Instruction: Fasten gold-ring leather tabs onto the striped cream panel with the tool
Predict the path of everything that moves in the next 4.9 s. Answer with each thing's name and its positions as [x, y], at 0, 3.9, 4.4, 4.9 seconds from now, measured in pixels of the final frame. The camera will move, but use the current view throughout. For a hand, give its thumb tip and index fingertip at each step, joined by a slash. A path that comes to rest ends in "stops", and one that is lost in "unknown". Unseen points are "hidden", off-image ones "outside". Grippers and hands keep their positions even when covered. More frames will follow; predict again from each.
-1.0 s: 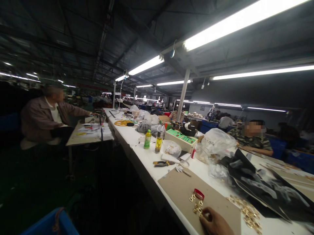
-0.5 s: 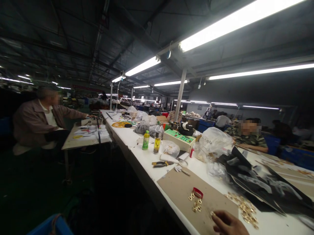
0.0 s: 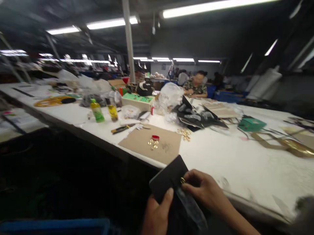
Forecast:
black and cream panel with two stripes: [171, 186] [235, 233] [233, 211] [227, 205]
gold ring fitting: [183, 181] [230, 218] hidden hidden
left hand: [170, 192]/[170, 190] [243, 233]/[237, 226] [226, 181]/[223, 184] [220, 174]/[221, 175]
right hand: [186, 191]/[187, 189] [249, 234]/[236, 222] [231, 180]/[227, 184] [224, 175]/[223, 178]

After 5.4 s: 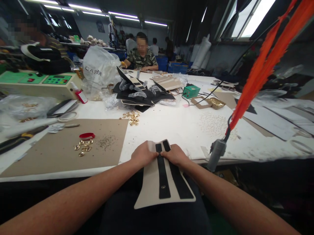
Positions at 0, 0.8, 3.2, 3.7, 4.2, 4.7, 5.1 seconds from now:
black and cream panel with two stripes: [163, 176] [165, 171] [164, 155] [166, 169] [169, 172] stops
left hand: [156, 154]/[152, 144] [161, 157]/[160, 151] [158, 151]/[158, 148] [160, 157]/[160, 150] stops
right hand: [162, 153]/[164, 154] [166, 150]/[170, 138] [233, 140]/[232, 142] [195, 150]/[196, 151] [162, 153]/[161, 156] [160, 153]/[160, 155] [162, 152]/[162, 154]

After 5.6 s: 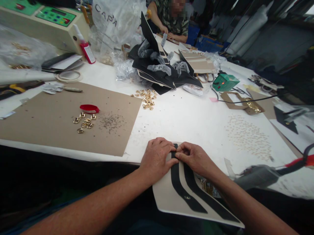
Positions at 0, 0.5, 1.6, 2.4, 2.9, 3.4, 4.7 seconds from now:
black and cream panel with two stripes: [187, 187] [183, 182] [180, 170] [184, 190] [184, 190] [185, 191] [186, 194]
grey electric screwdriver: [258, 177] [258, 177] [253, 176] [233, 138] [229, 139] [231, 143] [212, 136]
right hand: [178, 155]/[178, 157] [177, 154]/[178, 156] [236, 176]/[237, 178] [192, 140]/[195, 143] [189, 141]/[194, 143] [187, 143]/[193, 146] [178, 144]/[184, 147]

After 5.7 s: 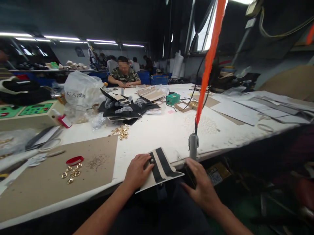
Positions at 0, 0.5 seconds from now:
black and cream panel with two stripes: [157, 170] [151, 159]
left hand: [152, 164]/[153, 158] [131, 164]/[149, 163]
right hand: [183, 176]/[186, 158] [164, 139]/[163, 143]

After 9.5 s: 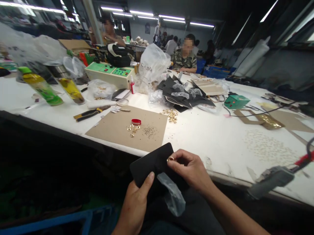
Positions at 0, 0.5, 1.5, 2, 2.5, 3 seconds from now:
black and cream panel with one stripe: [157, 173] [179, 173] [189, 177] [197, 192] [222, 218] [225, 214]
gold ring fitting: [170, 159] [191, 173] [194, 174] [200, 180] [225, 209] hidden
left hand: [152, 172]/[154, 166] [182, 175]/[177, 170] [196, 187]/[189, 175] unknown
right hand: [169, 160]/[172, 161] [194, 176]/[191, 177] [197, 176]/[195, 179] [203, 219]/[205, 184] [234, 231]/[230, 212] [229, 217]/[223, 207]

